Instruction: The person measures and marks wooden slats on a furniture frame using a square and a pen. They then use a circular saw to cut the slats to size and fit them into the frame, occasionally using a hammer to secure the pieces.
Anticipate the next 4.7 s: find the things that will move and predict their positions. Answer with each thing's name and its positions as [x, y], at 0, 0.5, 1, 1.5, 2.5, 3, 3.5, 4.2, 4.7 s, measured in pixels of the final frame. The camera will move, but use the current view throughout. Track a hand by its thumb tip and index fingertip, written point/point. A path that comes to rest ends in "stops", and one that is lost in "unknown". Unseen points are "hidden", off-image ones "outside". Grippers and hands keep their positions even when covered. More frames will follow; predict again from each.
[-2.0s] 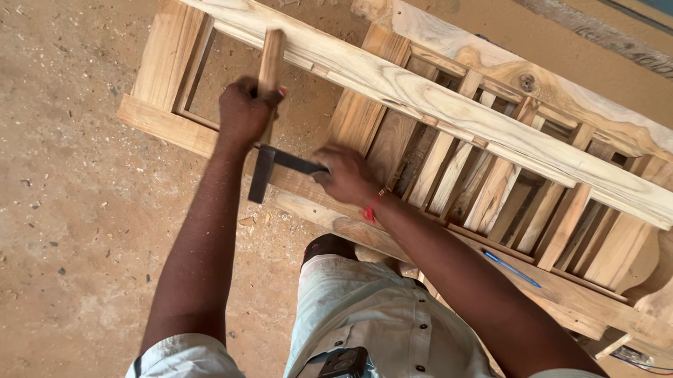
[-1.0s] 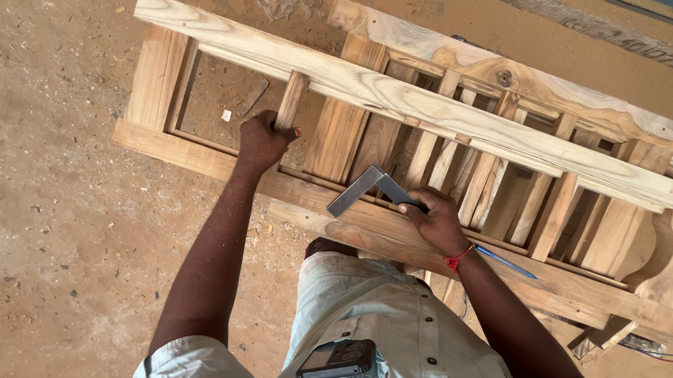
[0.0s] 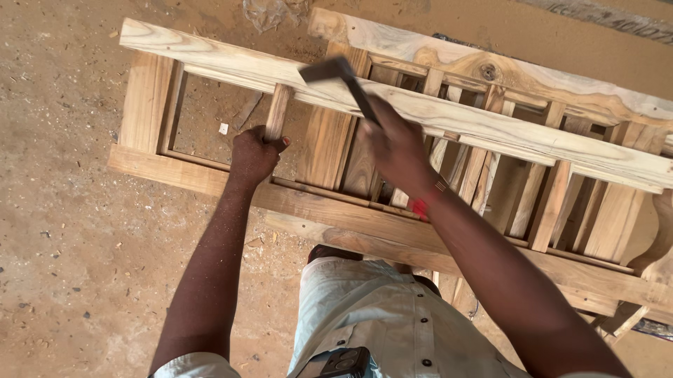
metal try square: [343, 71] [267, 47] [234, 26] outside [449, 4] [530, 193] stops
short wooden slat: [274, 126] [277, 125] [273, 119] [274, 109] [343, 139] [409, 176] [501, 224] [569, 215] [649, 219]
green circular saw: hidden hidden hidden outside outside outside outside outside [670, 307]
left hand: [288, 139]/[278, 141] [288, 139]/[277, 138] [286, 134]/[275, 132] [287, 125]/[275, 125] [347, 163]/[348, 130] [415, 187]/[415, 154] [498, 240]/[507, 210] [566, 226]/[573, 197] [611, 241]/[641, 215]
right hand: [366, 130]/[363, 95] [333, 93]/[307, 39] [329, 84]/[303, 26] [364, 75]/[353, 16] [420, 93]/[432, 66] [631, 280]/[619, 265] [658, 277]/[641, 265] outside outside

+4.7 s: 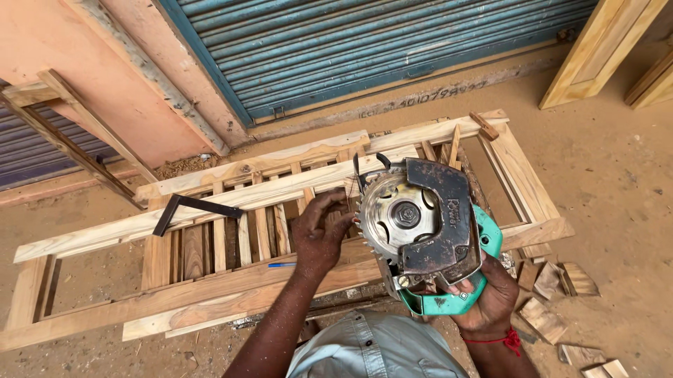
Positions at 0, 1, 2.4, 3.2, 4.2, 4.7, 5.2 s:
short wooden slat: [352, 194] [359, 181] [356, 188] [356, 192] [362, 211] [315, 261] [294, 296]
green circular saw: [429, 233] [421, 241] [415, 243] [415, 245] [426, 218] [555, 212] [530, 234]
left hand: [355, 215]/[343, 195] [354, 205]/[349, 179] [351, 207]/[348, 186] [353, 213]/[348, 192] [364, 232]/[358, 206] [315, 266]/[307, 245] [294, 298]/[287, 279]
right hand: [487, 254]/[469, 247] [479, 263]/[459, 252] [470, 263]/[445, 240] [470, 263]/[446, 246] [480, 239]/[464, 234] [589, 256]/[579, 247] [556, 268]/[547, 262]

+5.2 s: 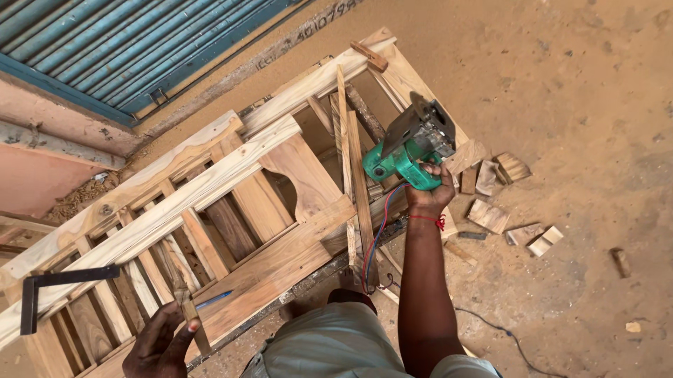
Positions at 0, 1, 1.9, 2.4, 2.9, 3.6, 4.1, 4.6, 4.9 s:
short wooden slat: [193, 320] [226, 315] [220, 305] [197, 301] [196, 289] [180, 289] [196, 278] [199, 279] [189, 282]
green circular saw: [412, 144] [401, 140] [412, 146] [363, 163] stops
left hand: [193, 323]/[176, 306] [225, 318]/[215, 298] [221, 306]/[208, 287] [189, 284]/[176, 295] [191, 270]/[176, 271] [134, 282]/[125, 264] [96, 293]/[87, 283] [176, 329]/[176, 325] [187, 328]/[187, 316]
right hand: [445, 164]/[437, 162] [436, 149]/[424, 146] [457, 160]/[430, 158] [404, 219]/[399, 215] [205, 305]/[195, 270] [175, 284]/[176, 281] [188, 289]/[201, 271] [190, 291]/[205, 262] [190, 290]/[208, 262]

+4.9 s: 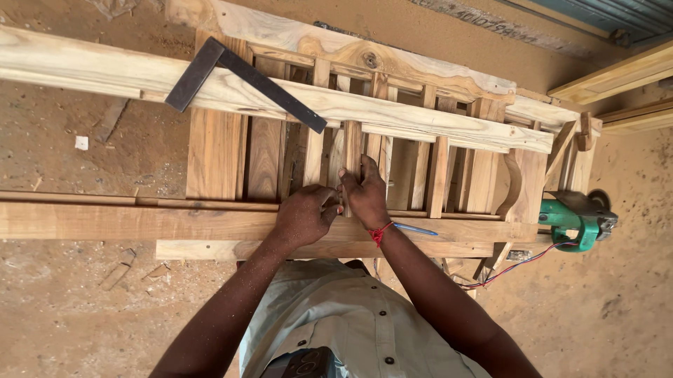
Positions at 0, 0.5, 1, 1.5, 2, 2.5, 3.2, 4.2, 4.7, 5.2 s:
short wooden slat: [352, 166] [351, 163] [349, 159] [353, 160] [356, 162] [358, 164] [345, 170] [333, 178] [342, 182] [338, 190]
left hand: [339, 209]/[336, 195] [344, 219]/[333, 190] [345, 218]/[331, 207] [324, 215]/[335, 205] [325, 219]/[336, 197] [324, 215]/[331, 181] [335, 208]/[328, 191] [339, 196]/[333, 201] [340, 190]/[335, 199] [341, 200]/[332, 199]
right hand: [342, 171]/[359, 156] [341, 167]/[361, 153] [341, 160]/[362, 144] [345, 159]/[368, 145] [350, 159]/[370, 147] [350, 160]/[366, 151] [354, 156]/[365, 144] [321, 107]/[328, 84] [365, 211]/[362, 204] [344, 184]/[352, 158]

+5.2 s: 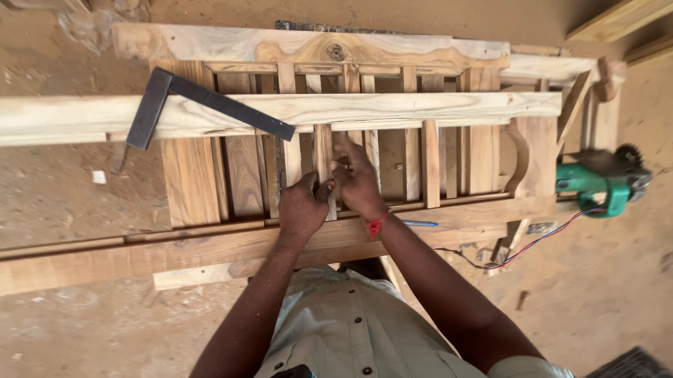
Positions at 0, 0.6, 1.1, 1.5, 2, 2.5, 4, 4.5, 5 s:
metal try square: [187, 89] [189, 68] [381, 108] [395, 160] [399, 157] [395, 156] [352, 179] [381, 159] [322, 204]
short wooden slat: [325, 171] [292, 147] [321, 162] [319, 169] [316, 169] [312, 168] [305, 144] stops
left hand: [329, 182]/[319, 181] [332, 184]/[321, 183] [328, 178]/[312, 185] [330, 177]/[313, 184] [327, 178]/[309, 186] [322, 177]/[306, 189] [245, 240]/[235, 234] outside outside
right hand: [330, 164]/[337, 135] [235, 106]/[233, 82] [354, 185]/[383, 130] [384, 198]/[390, 175] [388, 192]/[389, 169] [390, 192]/[389, 170] [386, 219]/[382, 196] [394, 206]/[392, 182] [342, 244]/[349, 231]

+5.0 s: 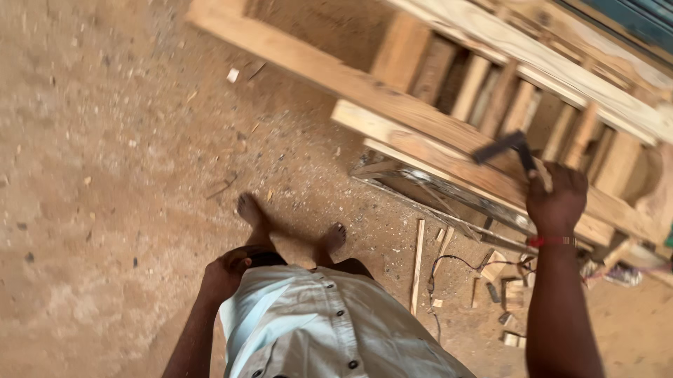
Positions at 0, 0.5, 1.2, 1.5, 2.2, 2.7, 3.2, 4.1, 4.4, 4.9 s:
blue pen: hidden hidden [391, 82] [375, 94] [332, 124] [292, 193] [417, 309] [439, 309] [512, 276] [526, 239]
left hand: [247, 260]/[243, 256] [212, 224]/[210, 228] [250, 158]/[245, 159] [256, 162]/[249, 166] [266, 172]/[260, 176] [237, 203]/[235, 201] [274, 202]/[272, 196] [333, 194]/[323, 189] [377, 174]/[370, 171] [382, 182]/[374, 177]
right hand: [535, 173]/[544, 168] [327, 170]/[328, 170] [390, 83]/[388, 78] [393, 73]/[397, 66] [323, 109]/[321, 110] [277, 189]/[282, 184] [417, 297]/[418, 298] [449, 297]/[444, 293] [523, 263]/[529, 268] [528, 235]/[535, 237]

